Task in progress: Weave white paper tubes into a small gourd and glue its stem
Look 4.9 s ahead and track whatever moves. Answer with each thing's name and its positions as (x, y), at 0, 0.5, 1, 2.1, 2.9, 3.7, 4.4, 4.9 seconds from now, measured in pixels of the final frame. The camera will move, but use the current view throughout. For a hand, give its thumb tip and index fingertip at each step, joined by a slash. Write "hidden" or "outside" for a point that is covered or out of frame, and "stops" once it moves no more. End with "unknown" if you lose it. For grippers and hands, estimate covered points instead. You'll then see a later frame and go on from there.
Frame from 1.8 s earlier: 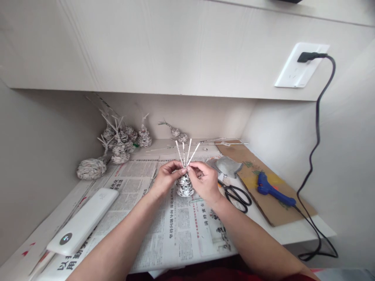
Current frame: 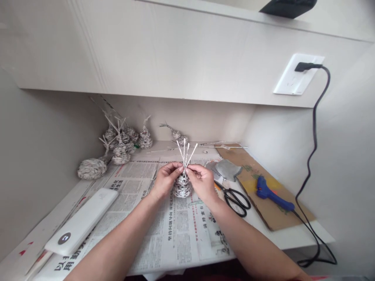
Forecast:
woven paper gourd: (182, 185) (183, 185) (183, 185) (184, 187) (180, 187) (178, 192) stops
black-handled scissors: (233, 198) (233, 198) (233, 198) (233, 198) (233, 198) (229, 197) (205, 184) (202, 179)
right hand: (186, 169)/(184, 167) (188, 169)/(186, 169) (187, 169)/(186, 168) (188, 168)/(188, 166) (232, 184)/(227, 182) (235, 199)/(235, 200) (207, 188)/(206, 179) (205, 184)/(205, 178)

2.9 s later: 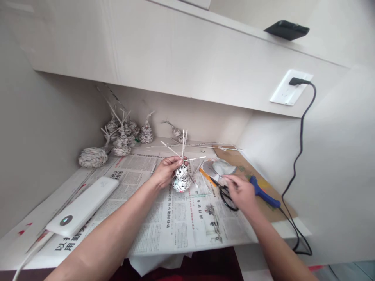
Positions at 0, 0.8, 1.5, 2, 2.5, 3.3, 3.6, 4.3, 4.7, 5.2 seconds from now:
black-handled scissors: (225, 194) (224, 192) (204, 177) (202, 173) (201, 176) (205, 180) (216, 187) (225, 187) stops
right hand: (228, 179)/(224, 178) (229, 195)/(229, 195) (206, 182)/(205, 173) (203, 178)/(204, 173) (200, 179)/(204, 178) (202, 182)/(208, 187) (219, 190)/(222, 191) (183, 160)/(183, 160) (184, 159)/(183, 161) (185, 161)/(185, 163)

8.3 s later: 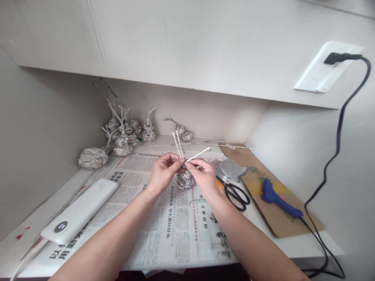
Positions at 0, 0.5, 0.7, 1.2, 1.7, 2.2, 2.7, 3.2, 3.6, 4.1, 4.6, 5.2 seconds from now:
left hand: (186, 160)/(181, 162) (187, 163)/(183, 163) (188, 164)/(186, 163) (190, 166)/(185, 165) (187, 162)/(180, 165) (190, 167)/(186, 166) (188, 165)/(183, 162) (188, 164)/(186, 158) (187, 161)/(184, 161) (187, 162)/(184, 163) (188, 168)/(182, 159) (188, 168)/(184, 164)
right hand: (186, 163)/(186, 163) (189, 162)/(189, 165) (189, 163)/(190, 164) (186, 166)/(188, 168) (186, 164)/(188, 165) (193, 157)/(195, 164) (186, 164)/(187, 163) (188, 164)/(188, 164) (188, 166)/(189, 166) (189, 161)/(191, 165) (187, 164)/(191, 166) (187, 167)/(188, 168)

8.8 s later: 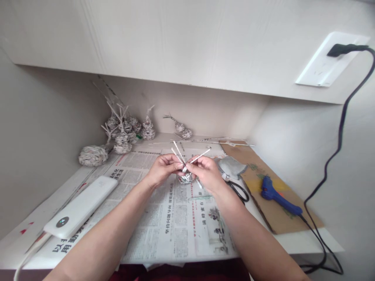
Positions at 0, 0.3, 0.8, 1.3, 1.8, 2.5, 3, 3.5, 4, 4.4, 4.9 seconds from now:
woven paper gourd: (186, 176) (186, 176) (187, 177) (186, 174) (185, 170) (186, 175) (184, 175) (185, 171) (183, 167) (185, 166) (181, 165)

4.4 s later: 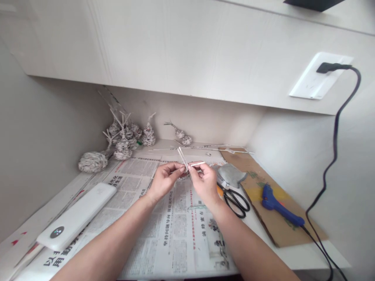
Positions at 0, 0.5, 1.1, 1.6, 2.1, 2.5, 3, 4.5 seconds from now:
right hand: (190, 166)/(189, 167) (187, 169)/(186, 170) (186, 170)/(188, 172) (183, 170)/(184, 171) (187, 166)/(190, 171) stops

